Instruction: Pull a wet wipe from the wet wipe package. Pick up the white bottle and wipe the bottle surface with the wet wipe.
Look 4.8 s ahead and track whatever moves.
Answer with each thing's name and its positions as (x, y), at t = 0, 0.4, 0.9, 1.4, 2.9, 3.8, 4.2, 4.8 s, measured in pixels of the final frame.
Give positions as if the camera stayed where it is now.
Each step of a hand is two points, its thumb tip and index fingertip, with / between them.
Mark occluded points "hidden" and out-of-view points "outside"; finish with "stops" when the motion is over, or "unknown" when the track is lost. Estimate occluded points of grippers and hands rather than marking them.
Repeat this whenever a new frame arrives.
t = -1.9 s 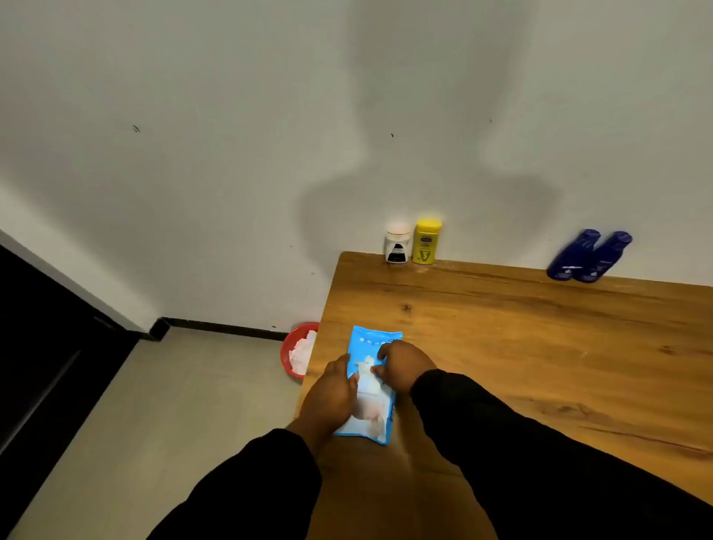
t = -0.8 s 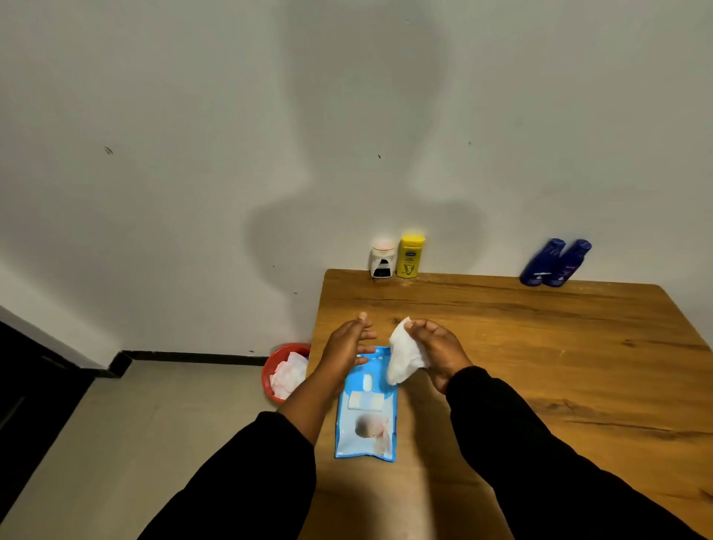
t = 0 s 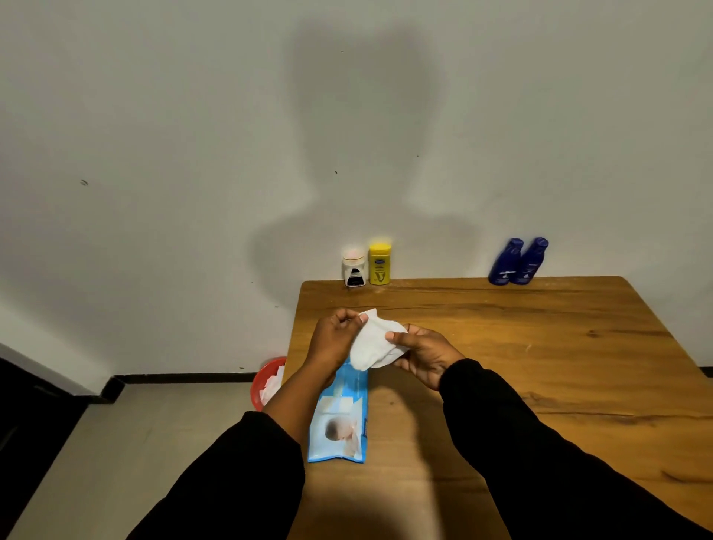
white wet wipe: (374, 341) (404, 332) (417, 336) (411, 315) (384, 290) (464, 78) outside outside
white bottle with dark label: (354, 269) (354, 269) (354, 269) (354, 269) (357, 271) (422, 137) (486, 25) outside
left hand: (364, 315)/(364, 320) (384, 306)/(380, 307) (390, 309)/(385, 308) (388, 294)/(382, 297) (356, 266)/(351, 267) (428, 89)/(423, 67) outside outside
right hand: (384, 337)/(382, 330) (411, 330)/(400, 322) (430, 314)/(413, 317) (407, 309)/(405, 304) (382, 272)/(389, 274) (461, 68)/(447, 56) outside outside

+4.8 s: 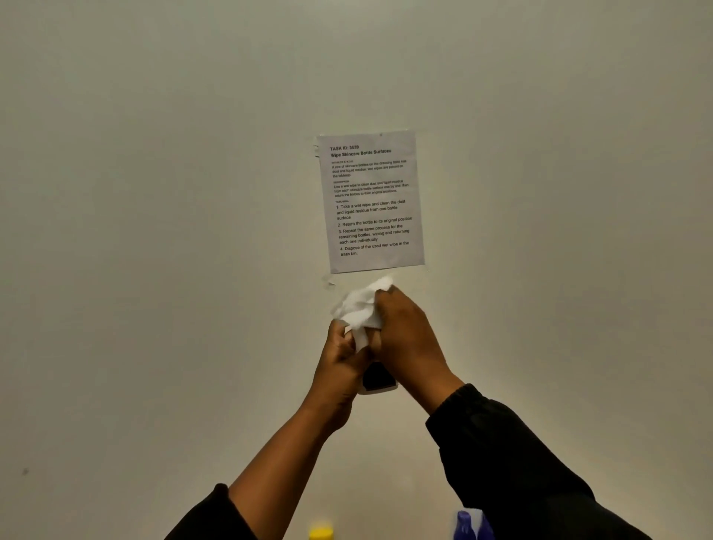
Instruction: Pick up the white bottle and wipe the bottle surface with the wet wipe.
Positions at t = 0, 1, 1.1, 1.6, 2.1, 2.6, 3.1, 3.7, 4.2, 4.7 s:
white wet wipe: (361, 306) (384, 288) (379, 290) (365, 290) (346, 302) (337, 314) (364, 303) (372, 300) (351, 309) (338, 319)
white bottle with dark label: (375, 365) (356, 340) (351, 341) (351, 347) (350, 357) (350, 360) (347, 339) (342, 329) (349, 350) (350, 363)
left hand: (379, 335)/(368, 310) (358, 324)/(352, 305) (353, 323)/(347, 306) (355, 324)/(360, 308) (354, 318)/(350, 300) (350, 323)/(346, 309) (355, 323)/(347, 300) (349, 333)/(347, 308) (357, 335)/(349, 317) (351, 330)/(343, 313)
right hand: (362, 319)/(363, 299) (360, 305)/(368, 287) (350, 306)/(358, 291) (345, 300)/(349, 285) (347, 313)/(344, 288) (342, 324)/(333, 300) (359, 307)/(358, 300) (374, 302)/(371, 319) (371, 316)/(359, 287) (365, 327)/(360, 289)

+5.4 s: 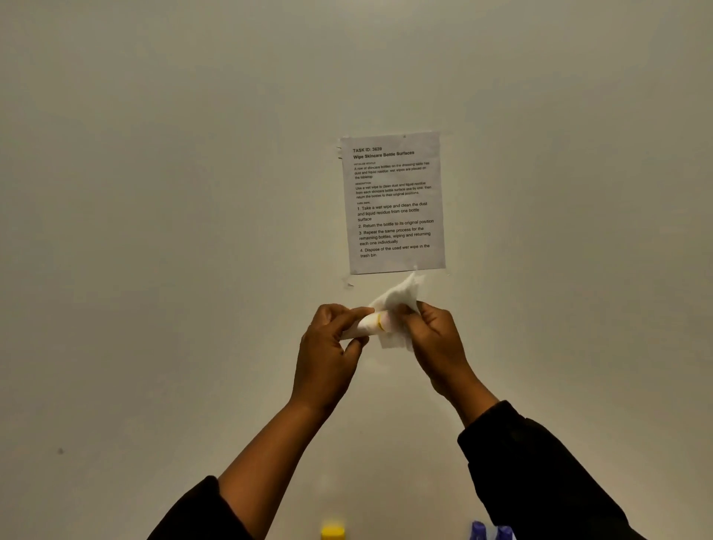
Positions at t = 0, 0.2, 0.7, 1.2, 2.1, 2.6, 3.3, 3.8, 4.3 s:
white wet wipe: (398, 306) (375, 320) (355, 327) (351, 326) (396, 314) (399, 303) (368, 310) (350, 323) (407, 293)
white bottle with dark label: (365, 325) (349, 337) (355, 351) (362, 365) (366, 343) (370, 336) (372, 353) (360, 368) (378, 322)
left hand: (366, 335)/(371, 310) (367, 333)/(364, 318) (371, 332)/(363, 333) (361, 316)/(364, 320) (366, 323)/(370, 316) (387, 344)/(360, 330) (375, 329)/(375, 322) (356, 324)/(363, 326) (373, 338)/(376, 312)
right hand: (400, 305)/(384, 310) (387, 328)/(368, 317) (380, 336)/(369, 302) (376, 328)/(362, 290) (400, 312)/(384, 297) (400, 313)/(386, 307) (387, 309)/(372, 283) (367, 342)/(359, 299) (409, 287)/(395, 290)

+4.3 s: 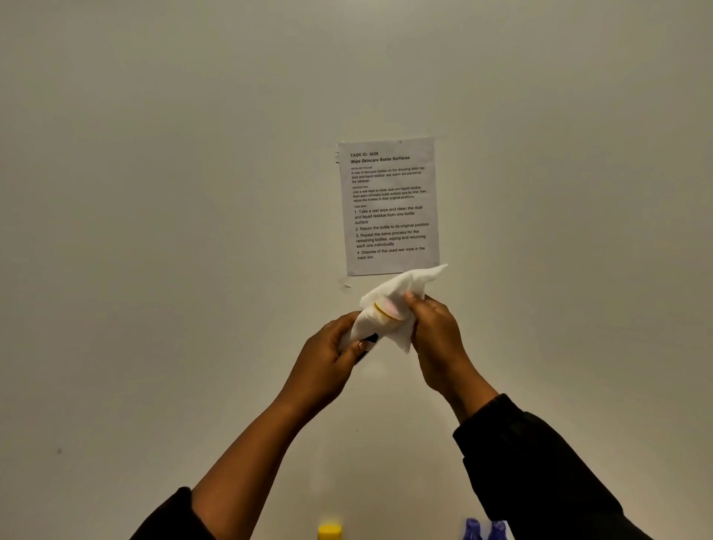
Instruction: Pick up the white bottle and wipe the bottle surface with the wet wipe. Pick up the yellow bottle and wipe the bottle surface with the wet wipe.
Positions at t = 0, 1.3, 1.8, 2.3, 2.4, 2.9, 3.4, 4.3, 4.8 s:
white wet wipe: (402, 294) (353, 325) (355, 477) outside outside outside outside outside outside
white bottle with dark label: (374, 322) (351, 358) (304, 465) outside outside outside outside outside outside
left hand: (370, 337)/(373, 312) (348, 342)/(344, 326) (303, 469)/(297, 455) outside outside outside outside outside/(322, 528) outside/(335, 528)
right hand: (405, 289)/(391, 291) (370, 329)/(366, 301) (358, 464)/(351, 452) outside outside outside outside outside outside

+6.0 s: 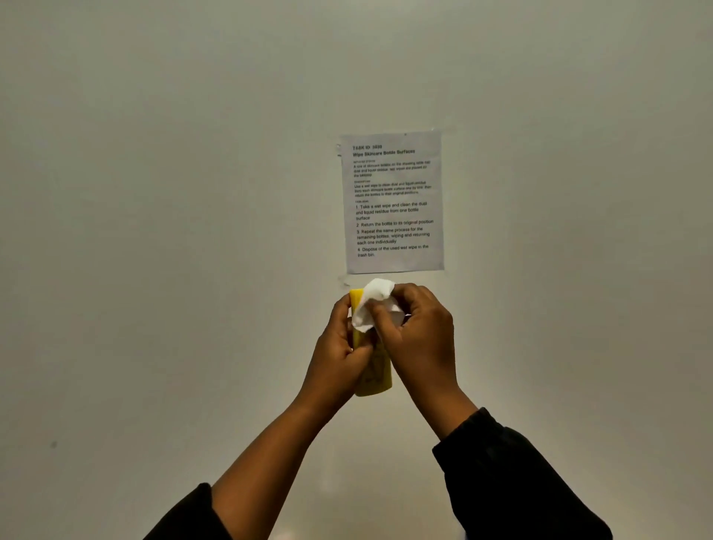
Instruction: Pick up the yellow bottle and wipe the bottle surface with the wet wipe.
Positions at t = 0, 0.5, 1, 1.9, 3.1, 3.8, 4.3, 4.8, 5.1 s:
white wet wipe: (377, 305) (367, 283) (370, 277) (392, 271) (338, 286) (337, 308) (394, 282) (377, 279) (410, 284)
yellow lotion bottle: (371, 349) (368, 334) (364, 327) (362, 325) (338, 312) (349, 309) (358, 306) (367, 333) (363, 324)
left hand: (372, 333)/(365, 292) (373, 321)/(361, 286) (367, 315)/(355, 283) (366, 311)/(370, 290) (355, 306)/(359, 296) (351, 307)/(355, 301) (361, 308)/(363, 285) (369, 320)/(370, 297) (361, 304)/(362, 283)
right hand: (372, 298)/(381, 291) (372, 285)/(374, 280) (377, 277)/(378, 271) (386, 272)/(392, 269) (351, 287)/(344, 271) (360, 299)/(344, 296) (395, 274)/(388, 258) (380, 275)/(382, 265) (409, 270)/(410, 257)

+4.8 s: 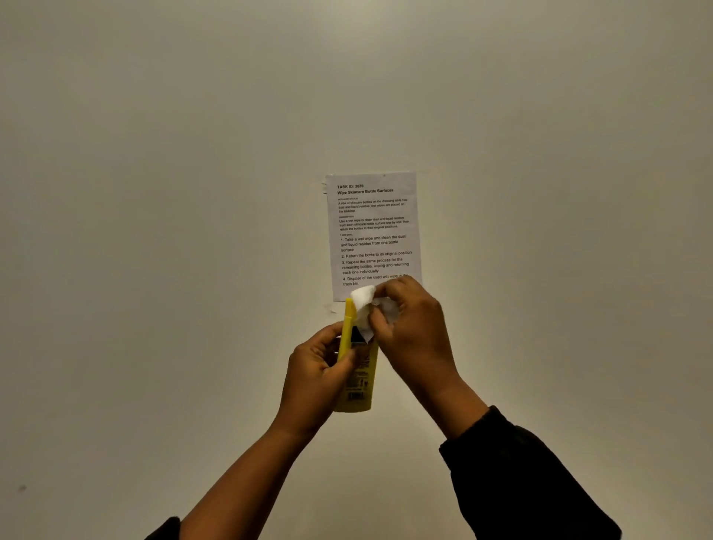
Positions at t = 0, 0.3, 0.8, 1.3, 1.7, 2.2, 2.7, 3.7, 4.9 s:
white wet wipe: (365, 307) (395, 311) (388, 308) (379, 299) (378, 296) (368, 299) (373, 314) (337, 478) outside
yellow lotion bottle: (356, 356) (353, 348) (357, 351) (360, 349) (356, 322) (354, 340) (348, 348) (311, 465) outside
left hand: (359, 344)/(359, 323) (351, 330)/(352, 311) (355, 333)/(365, 325) (362, 339)/(368, 319) (360, 330)/(365, 308) (357, 338)/(365, 319) (348, 339)/(346, 320) (304, 464)/(306, 448) outside
right hand: (368, 304)/(370, 295) (393, 299)/(394, 287) (385, 292)/(390, 278) (382, 293)/(384, 285) (386, 292)/(381, 284) (374, 296)/(372, 288) (371, 314)/(375, 306) (322, 461)/(328, 460) outside

